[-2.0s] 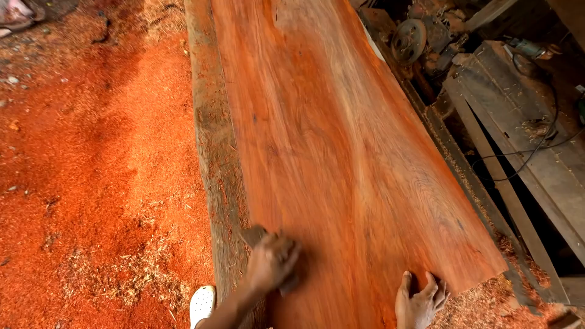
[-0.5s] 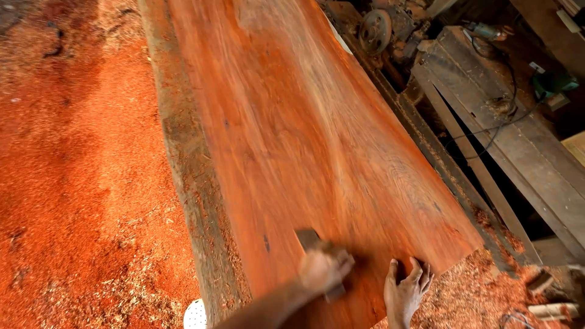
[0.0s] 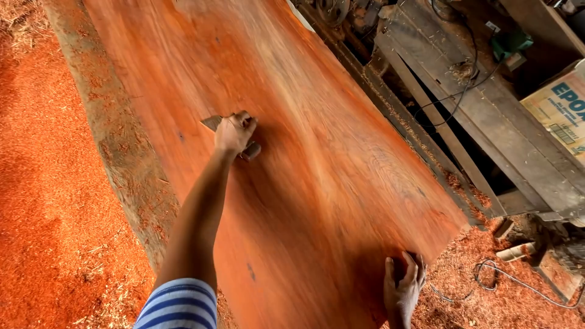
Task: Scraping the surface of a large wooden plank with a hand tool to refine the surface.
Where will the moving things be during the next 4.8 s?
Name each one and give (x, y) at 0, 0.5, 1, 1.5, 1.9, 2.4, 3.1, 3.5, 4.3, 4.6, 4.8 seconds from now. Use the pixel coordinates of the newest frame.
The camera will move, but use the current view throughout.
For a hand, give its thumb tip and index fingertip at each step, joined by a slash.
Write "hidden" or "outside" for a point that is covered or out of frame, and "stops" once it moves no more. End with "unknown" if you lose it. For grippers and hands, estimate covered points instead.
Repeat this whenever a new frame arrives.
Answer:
flat dark hand scraper block: (231, 136) (327, 278) (288, 201) (263, 154) (352, 316) (278, 197) (271, 225) (324, 320) (236, 168) (295, 279) outside
left hand: (256, 120)/(250, 120) (359, 280)/(353, 276) (315, 191)/(311, 186) (288, 137)/(281, 137) (387, 318)/(378, 306) (303, 183)/(301, 181) (299, 217)/(293, 207) (351, 310)/(342, 313) (259, 147)/(253, 147) (326, 267)/(319, 261) (348, 327)/(339, 326)
right hand: (387, 259)/(405, 252) (390, 252)/(404, 245) (395, 253)/(407, 246) (402, 257)/(409, 252) (398, 253)/(407, 247) (406, 253)/(413, 248) (398, 254)/(406, 249) (397, 256)/(409, 249) (405, 260)/(412, 253) (399, 259)/(409, 253) (394, 262)/(405, 256)

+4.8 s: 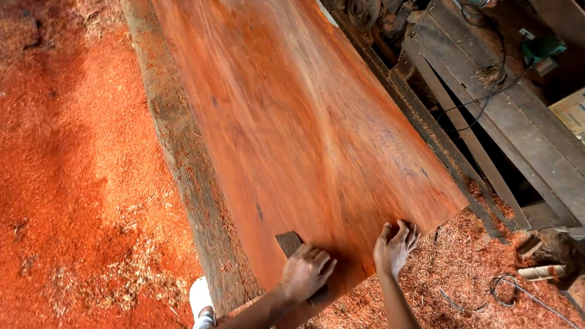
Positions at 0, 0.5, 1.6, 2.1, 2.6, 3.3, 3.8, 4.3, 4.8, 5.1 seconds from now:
flat dark hand scraper block: (303, 268) (270, 158) (282, 272) (223, 129) (216, 140) (266, 264) (236, 112) (293, 214) (295, 190) (274, 125)
left hand: (334, 263)/(327, 264) (294, 145)/(289, 144) (307, 260)/(301, 265) (243, 109)/(236, 111) (237, 121)/(229, 119) (290, 247)/(285, 249) (255, 93)/(250, 95) (319, 205)/(314, 206) (311, 190)/(319, 180) (295, 110)/(290, 110)
right hand: (387, 223)/(399, 221) (404, 226)/(413, 222) (397, 223)/(410, 221) (401, 232)/(409, 227) (397, 231)/(403, 228) (397, 230)/(402, 228) (404, 236)/(402, 234) (400, 231)/(406, 229) (423, 230)/(427, 251) (430, 233)/(436, 255)

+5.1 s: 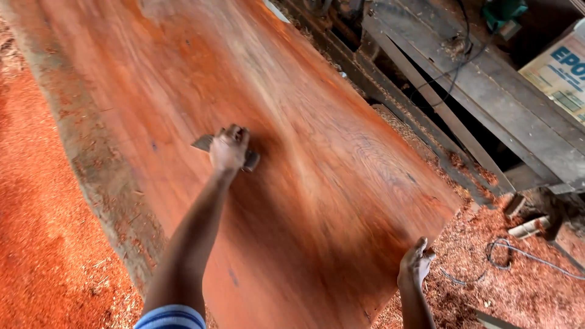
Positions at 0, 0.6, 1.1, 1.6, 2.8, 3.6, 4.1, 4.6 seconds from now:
flat dark hand scraper block: (225, 152) (260, 239) (260, 245) (219, 151) (229, 183) (263, 291) outside (221, 282)
left hand: (246, 130)/(240, 130) (284, 219)/(281, 216) (284, 231)/(280, 226) (242, 132)/(234, 134) (253, 165)/(249, 163) (292, 267)/(282, 275) (299, 326)/outside (248, 258)/(243, 264)
right hand: (426, 236)/(437, 255) (412, 232)/(404, 244) (414, 232)/(406, 245) (428, 241)/(422, 257) (409, 231)/(417, 235) (411, 244)/(402, 254) (408, 242)/(402, 251) (403, 242)/(397, 250)

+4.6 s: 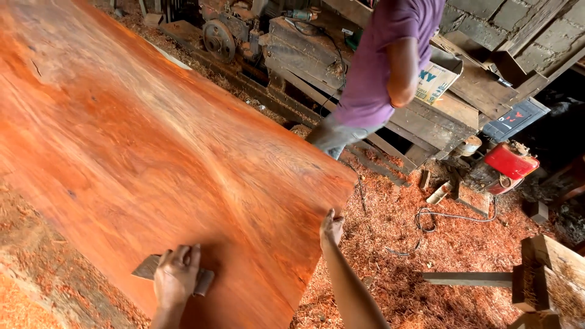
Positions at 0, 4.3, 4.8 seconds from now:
flat dark hand scraper block: (173, 274) (174, 281) (135, 189)
left hand: (194, 247)/(192, 254) (195, 256)/(193, 255) (149, 165)/(146, 167)

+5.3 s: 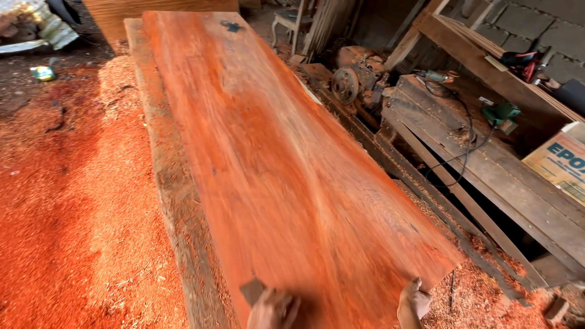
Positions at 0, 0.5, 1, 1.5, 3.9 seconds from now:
flat dark hand scraper block: (267, 307) (259, 272) (263, 186) (251, 297) (274, 177)
left hand: (293, 297)/(290, 296) (280, 255)/(276, 255) (281, 172)/(277, 175) (280, 292)/(275, 292) (296, 166)/(291, 167)
right hand: (420, 296)/(414, 311) (425, 283)/(426, 303) unknown

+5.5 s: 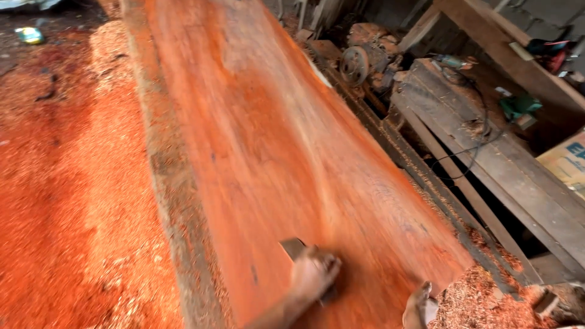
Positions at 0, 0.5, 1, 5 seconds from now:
flat dark hand scraper block: (308, 270) (267, 270) (221, 166) (207, 188)
left hand: (336, 263)/(328, 264) (292, 258)/(288, 258) (242, 151)/(235, 153) (227, 168)/(221, 170)

